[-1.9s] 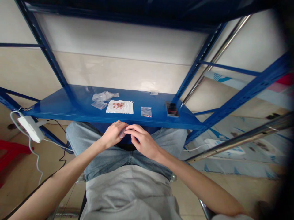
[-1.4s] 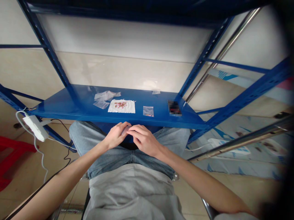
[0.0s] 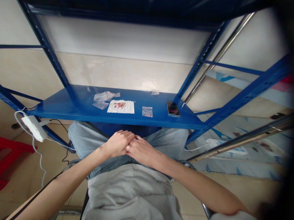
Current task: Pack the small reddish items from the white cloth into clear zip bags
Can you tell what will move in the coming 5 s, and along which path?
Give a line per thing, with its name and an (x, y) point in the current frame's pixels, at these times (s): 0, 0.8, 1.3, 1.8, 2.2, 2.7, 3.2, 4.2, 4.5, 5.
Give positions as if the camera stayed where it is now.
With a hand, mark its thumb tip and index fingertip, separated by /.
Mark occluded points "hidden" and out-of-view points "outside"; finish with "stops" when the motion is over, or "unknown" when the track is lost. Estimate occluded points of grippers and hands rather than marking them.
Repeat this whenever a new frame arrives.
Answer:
small reddish item: hidden hidden hidden (126, 104) (126, 100) (115, 123) hidden hidden hidden hidden
small reddish item: hidden hidden hidden hidden hidden hidden hidden (122, 106) (122, 106) (116, 111)
left hand: (130, 146)/(133, 142) (129, 141)/(131, 139) (125, 124)/(121, 125) (122, 120)/(119, 122) (124, 122)/(121, 124) (125, 127)/(123, 129) (129, 127)/(124, 128) (126, 124)/(121, 126) stops
right hand: (127, 151)/(127, 151) (128, 146)/(129, 148) (129, 103)/(127, 104) (124, 105)/(125, 106) (125, 100)/(125, 101) (115, 123)/(117, 125) (128, 103)/(126, 104) (122, 106)/(122, 106) (122, 106)/(122, 107) (117, 111)/(117, 112)

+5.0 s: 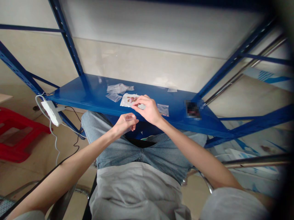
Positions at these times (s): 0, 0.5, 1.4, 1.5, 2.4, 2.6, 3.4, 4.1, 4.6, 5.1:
small reddish item: (131, 106) (130, 118) hidden hidden hidden hidden hidden hidden hidden hidden
right hand: (133, 106)/(133, 107) (130, 117)/(132, 118) (145, 99)/(143, 101) (141, 101)/(140, 102) (137, 102)/(137, 104) (135, 101)/(134, 102) (136, 98)/(134, 100) (134, 101)/(135, 100) (135, 101)/(136, 101) (134, 100)/(138, 98)

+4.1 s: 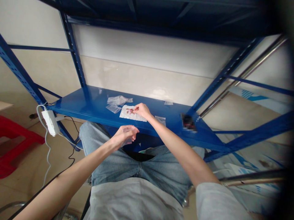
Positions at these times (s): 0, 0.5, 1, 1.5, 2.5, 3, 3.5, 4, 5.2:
clear zip bag: (128, 134) (128, 135) (128, 136) (128, 135) (133, 143) (133, 146) (145, 137) (145, 144) (145, 144)
pinch of small reddish items: (133, 111) (134, 111) (134, 112) (134, 111) (135, 140) hidden hidden hidden hidden
left hand: (138, 130)/(139, 132) (138, 131)/(138, 134) (139, 131)/(138, 134) (138, 131)/(138, 134) (145, 148)/(142, 149) (143, 141)/(143, 144) (147, 146)/(149, 145) (145, 139)/(147, 143) (142, 135)/(141, 139)
right hand: (133, 112)/(134, 112) (134, 112)/(135, 112) (133, 112)/(137, 110) (133, 112)/(136, 108) (137, 140)/(138, 143) (137, 137)/(141, 143) (154, 130)/(154, 128) (154, 138)/(156, 132) (152, 138)/(147, 142)

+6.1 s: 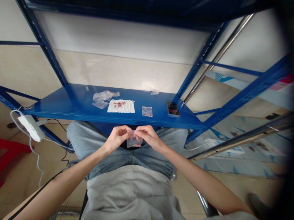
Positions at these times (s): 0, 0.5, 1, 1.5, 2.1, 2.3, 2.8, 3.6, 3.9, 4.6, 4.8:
clear zip bag: (134, 139) (133, 141) (134, 140) (130, 132) (133, 138) (135, 143) (131, 136) (152, 111) (150, 109) (147, 110) (147, 110)
left hand: (134, 132)/(133, 135) (134, 133)/(133, 137) (132, 131)/(131, 134) (127, 125)/(126, 128) (133, 133)/(132, 136) (134, 134)/(132, 138) (130, 130)/(128, 134) (125, 124)/(123, 128) (128, 128)/(125, 131) (128, 140)/(128, 142) (126, 135)/(127, 137)
right hand: (134, 132)/(134, 137) (133, 134)/(134, 139) (134, 132)/(133, 136) (135, 128)/(135, 133) (134, 133)/(134, 135) (134, 133)/(133, 136) (136, 131)/(135, 133) (157, 106)/(156, 110) (152, 104)/(153, 106) (106, 104)/(102, 103) (104, 103)/(102, 105)

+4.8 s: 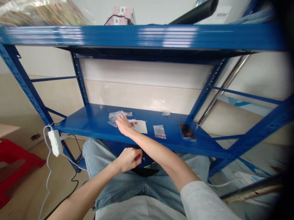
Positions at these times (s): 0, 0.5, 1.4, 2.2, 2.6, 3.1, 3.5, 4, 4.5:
clear zip bag: (113, 122) (136, 151) (146, 146) (144, 158) (144, 158) (142, 157) (138, 154) (133, 150) (129, 147)
left hand: (140, 158)/(140, 161) (137, 143)/(139, 137) (145, 149)/(142, 152) (152, 167)/(155, 157) (149, 156)/(153, 156) (147, 161)/(148, 157) (142, 163)/(145, 161) (146, 168)/(149, 165) (135, 147)/(134, 148)
right hand: (119, 123)/(117, 125) (138, 145)/(137, 143) (157, 145)/(153, 149) (149, 156)/(147, 159) (149, 158)/(144, 154) (151, 160)/(143, 161) (146, 171)/(140, 170) (142, 174)/(140, 174) (149, 150)/(140, 144)

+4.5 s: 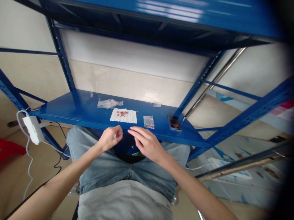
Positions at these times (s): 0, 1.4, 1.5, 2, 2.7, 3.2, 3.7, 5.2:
small reddish item: hidden (118, 120) (116, 127) (118, 130) hidden hidden hidden hidden
left hand: (123, 135)/(121, 136) (128, 135)/(122, 139) (127, 136)/(121, 141) (127, 138)/(124, 142) (125, 129)/(122, 132) (128, 133)/(124, 137) stops
right hand: (136, 138)/(127, 132) (118, 120)/(119, 121) (117, 126)/(118, 128) (119, 129)/(120, 132) (126, 116)/(123, 118) (120, 114)/(119, 116) (118, 113)/(118, 114) (121, 113)/(120, 114)

